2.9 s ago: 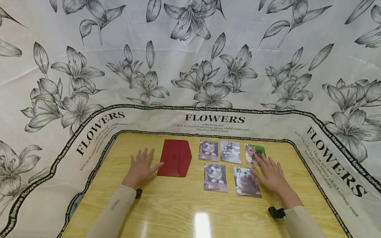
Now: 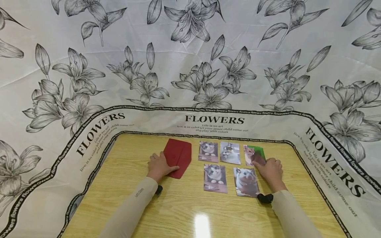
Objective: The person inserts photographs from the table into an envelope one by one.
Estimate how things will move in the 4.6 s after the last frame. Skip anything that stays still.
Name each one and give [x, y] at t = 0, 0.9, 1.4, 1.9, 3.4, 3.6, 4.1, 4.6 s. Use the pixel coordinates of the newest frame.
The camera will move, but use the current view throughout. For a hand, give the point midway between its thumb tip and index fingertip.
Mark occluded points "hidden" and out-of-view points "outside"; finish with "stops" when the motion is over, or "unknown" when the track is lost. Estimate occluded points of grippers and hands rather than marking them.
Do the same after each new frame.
cat photo with green background: [254, 155] [254, 156] [254, 153] [242, 148] [203, 150] [201, 150] [195, 149] [192, 150]
right hand: [266, 162] [270, 159] [268, 155] [257, 150] [218, 152] [216, 152] [209, 152] [205, 152]

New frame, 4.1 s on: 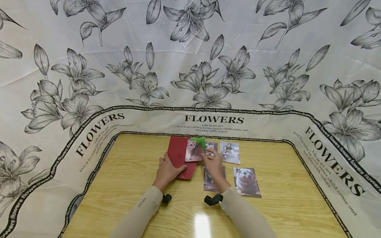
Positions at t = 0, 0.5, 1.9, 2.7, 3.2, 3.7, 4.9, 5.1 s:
cat photo with green background: [195, 149] [192, 150] [189, 149] [188, 149] stops
right hand: [209, 152] [204, 152] [197, 152] [194, 152] [192, 152] [195, 153] [226, 150] [233, 150]

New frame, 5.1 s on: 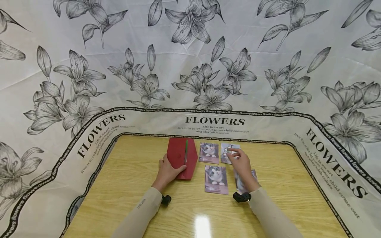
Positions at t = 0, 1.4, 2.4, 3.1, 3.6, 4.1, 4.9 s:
pale white cat photo: [229, 151] [229, 151] [232, 154] [231, 155] [231, 155] [231, 150] [213, 150]
right hand: [234, 151] [242, 158] [241, 159] [244, 157] [245, 155] [244, 151] [227, 151]

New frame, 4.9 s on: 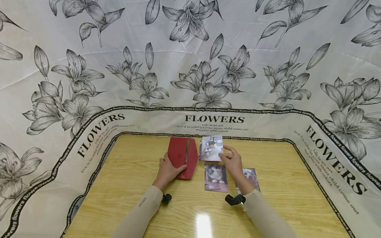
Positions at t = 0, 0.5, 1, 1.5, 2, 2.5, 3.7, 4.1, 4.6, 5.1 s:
pale white cat photo: [212, 148] [203, 150] [198, 150] [196, 150] [195, 150] [194, 150] [189, 150] stops
right hand: [227, 149] [217, 150] [211, 151] [210, 151] [208, 151] [206, 152] [198, 152] [196, 152] stops

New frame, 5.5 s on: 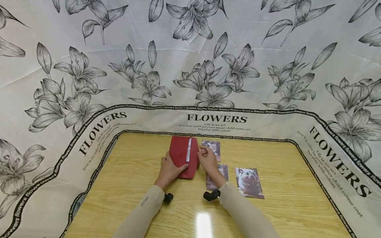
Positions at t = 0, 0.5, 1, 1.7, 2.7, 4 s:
purple-toned cat photo: [211, 147] [211, 147] [211, 150] [210, 151] [209, 150] [203, 148]
right hand: [205, 149] [221, 150] [222, 153] [220, 155] [222, 152] [215, 149]

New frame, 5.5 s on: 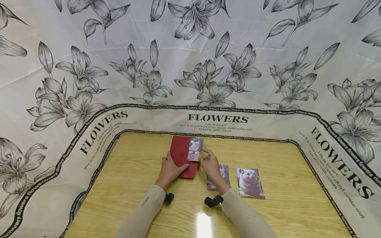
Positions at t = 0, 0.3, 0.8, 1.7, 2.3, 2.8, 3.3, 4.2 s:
right hand: [206, 153] [204, 153] [201, 153] [196, 152] [195, 152] [198, 152] [211, 152] [243, 162]

